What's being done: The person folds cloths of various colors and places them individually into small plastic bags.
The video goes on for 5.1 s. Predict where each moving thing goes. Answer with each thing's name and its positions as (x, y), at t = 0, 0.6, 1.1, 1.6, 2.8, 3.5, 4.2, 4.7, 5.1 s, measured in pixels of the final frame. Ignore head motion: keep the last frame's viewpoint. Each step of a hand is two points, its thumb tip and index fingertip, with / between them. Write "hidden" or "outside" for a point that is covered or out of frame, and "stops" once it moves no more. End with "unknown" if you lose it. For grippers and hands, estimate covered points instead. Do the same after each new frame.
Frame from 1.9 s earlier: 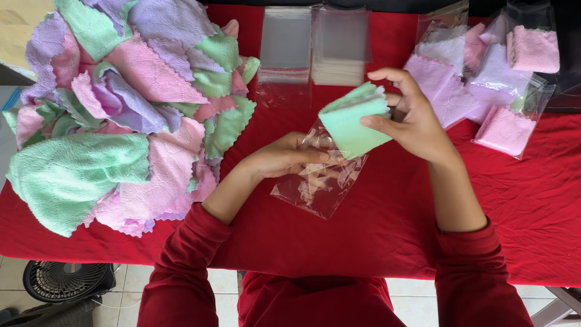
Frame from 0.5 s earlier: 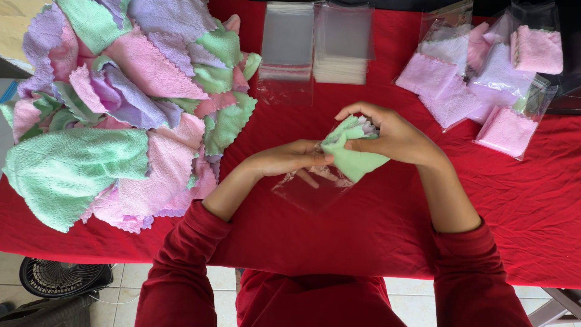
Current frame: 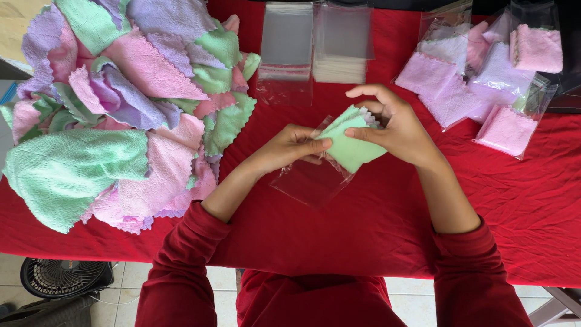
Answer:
folded green cloth: (351, 140) (330, 156) (324, 163) (327, 121) (329, 118) (342, 137) (411, 89) (488, 60) (486, 68)
clear plastic bag: (313, 170) (318, 163) (326, 161) (332, 121) (348, 119) (343, 113) (414, 66) (489, 47) (488, 54)
left hand: (331, 145)/(340, 141) (326, 144)/(335, 130) (326, 131)/(341, 117) (322, 130)/(320, 107) (329, 131)/(325, 97) (327, 119)/(324, 101) (353, 171)/(346, 136) (356, 192)/(355, 153) (346, 160)/(342, 129)
right hand: (349, 137)/(350, 94) (343, 146)/(342, 123) (342, 156)/(337, 147) (351, 121)/(357, 116) (347, 127)/(347, 117) (354, 118)/(348, 113) (437, 84)/(446, 73) (453, 70)/(472, 54) (360, 143)/(356, 126)

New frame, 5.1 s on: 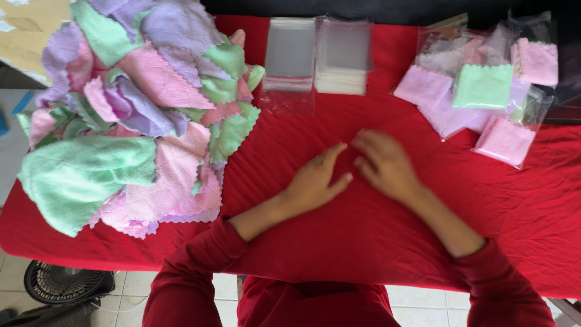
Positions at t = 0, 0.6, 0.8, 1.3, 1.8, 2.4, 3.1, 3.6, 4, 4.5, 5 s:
green and lavender cloth: (106, 35) (92, 28) (78, 7) (261, 190) (319, 189) (336, 159) (331, 170) (328, 170) (328, 170) (351, 172) (355, 171)
left hand: (348, 175)/(344, 144) (145, 25)/(131, 10) (144, 1)/outside (331, 119)/(340, 106) (337, 157)/(324, 160) (289, 122)/(284, 122) (293, 135)/(286, 132) (334, 174)/(335, 151) (280, 163)/(255, 164) (340, 166)/(332, 153) (350, 168)/(346, 158)
right hand: (361, 157)/(357, 140) (339, 182)/(331, 160) (340, 181)/(331, 160) (361, 169)/(353, 135) (371, 150)/(368, 152) (395, 135)/(389, 141) (390, 145)/(387, 147) (338, 167)/(335, 143) (359, 162)/(367, 137) (384, 167)/(397, 160) (385, 172)/(396, 181)

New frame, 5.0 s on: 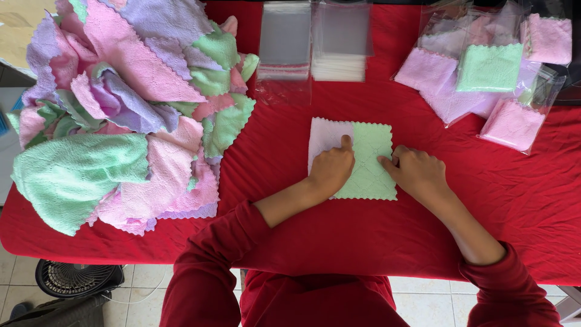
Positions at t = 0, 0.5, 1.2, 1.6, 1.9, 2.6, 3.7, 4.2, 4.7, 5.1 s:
green and lavender cloth: (354, 159) (357, 159) (339, 158) (330, 153) (329, 156) (328, 161) (334, 169) (333, 164) stops
left hand: (349, 156)/(345, 145) (365, 154)/(355, 146) (345, 183)/(347, 138) (320, 124)/(314, 126) (316, 125)/(309, 126) (340, 143)/(350, 115) (324, 159)/(325, 159) (343, 172)/(347, 147) (349, 187)/(356, 152) (318, 143)/(333, 128)
right hand: (385, 159)/(397, 167) (387, 159)/(398, 167) (350, 152)/(355, 151) (318, 165)/(322, 163) (331, 204)/(321, 173) (347, 197)/(328, 179) (355, 160)/(351, 168) (363, 146)/(356, 148) (354, 51)/(351, 50) (346, 80)/(342, 72)

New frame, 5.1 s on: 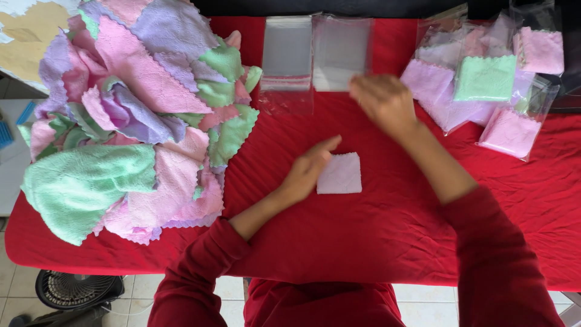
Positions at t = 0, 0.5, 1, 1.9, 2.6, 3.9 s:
green and lavender cloth: (340, 174) (340, 174) (340, 174) (340, 174) (347, 180) (360, 150)
clear plastic bag: (343, 62) (325, 149) (340, 159) (333, 169) (339, 160) (334, 179)
left hand: (325, 154)/(339, 138) (310, 135)/(314, 129) (325, 148)/(334, 139) (318, 143)/(338, 138) (333, 163)/(341, 149) (337, 170)/(345, 150)
right hand: (352, 91)/(348, 84) (337, 194)/(333, 170) (360, 150)/(372, 125) (353, 155)/(344, 136) (345, 181)/(343, 156) (368, 162)/(360, 106)

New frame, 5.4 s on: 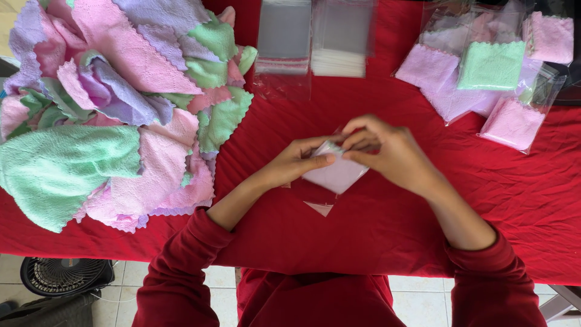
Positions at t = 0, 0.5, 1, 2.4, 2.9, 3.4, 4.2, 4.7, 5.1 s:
green and lavender cloth: (336, 168) (330, 169) (325, 136) (324, 143) (323, 140) (328, 127) (555, 33) (561, 38) (561, 38)
clear plastic bag: (327, 175) (332, 168) (334, 134) (331, 123) (325, 118) (318, 112) (556, 20) (565, 25) (565, 25)
pink and lavender cloth: (127, 46) (127, 46) (127, 46) (127, 46) (127, 46) (127, 46) (127, 46) (127, 46) (109, 20)
left hand: (335, 159)/(345, 136) (329, 152)/(345, 126) (321, 142)/(320, 130) (313, 120)/(321, 122) (314, 122)/(312, 117) (305, 120)/(301, 102) (341, 204)/(354, 175) (298, 121)/(297, 113) (176, 68)/(160, 57)
right hand: (349, 156)/(344, 129) (350, 165)/(345, 157) (350, 141)/(346, 131) (339, 129)/(337, 127) (345, 122)/(335, 112) (347, 135)/(346, 120) (562, 40)/outside (335, 157)/(325, 142) (335, 157)/(325, 142)

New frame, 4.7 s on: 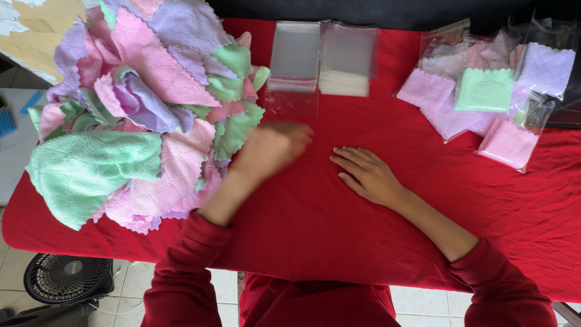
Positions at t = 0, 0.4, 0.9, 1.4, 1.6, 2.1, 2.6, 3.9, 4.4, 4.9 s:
pink and lavender cloth: (156, 60) (145, 45) (314, 166) (313, 214) (312, 213) (336, 174) (335, 199) (333, 168) (334, 168) (353, 170)
left hand: (308, 138)/(306, 131) (198, 88)/(185, 78) (300, 137)/(304, 131) (356, 176)/(356, 161) (353, 172)/(350, 155) (296, 164)/(296, 164) (272, 194)/(283, 187) (306, 156)/(297, 130) (297, 155)/(285, 158) (347, 159)/(341, 162)
right hand: (341, 174)/(332, 159) (341, 174)/(332, 160) (339, 177)/(335, 159) (362, 159)/(355, 156) (356, 175)/(353, 162) (398, 138)/(395, 138) (426, 203)/(424, 199) (359, 161)/(363, 136) stops

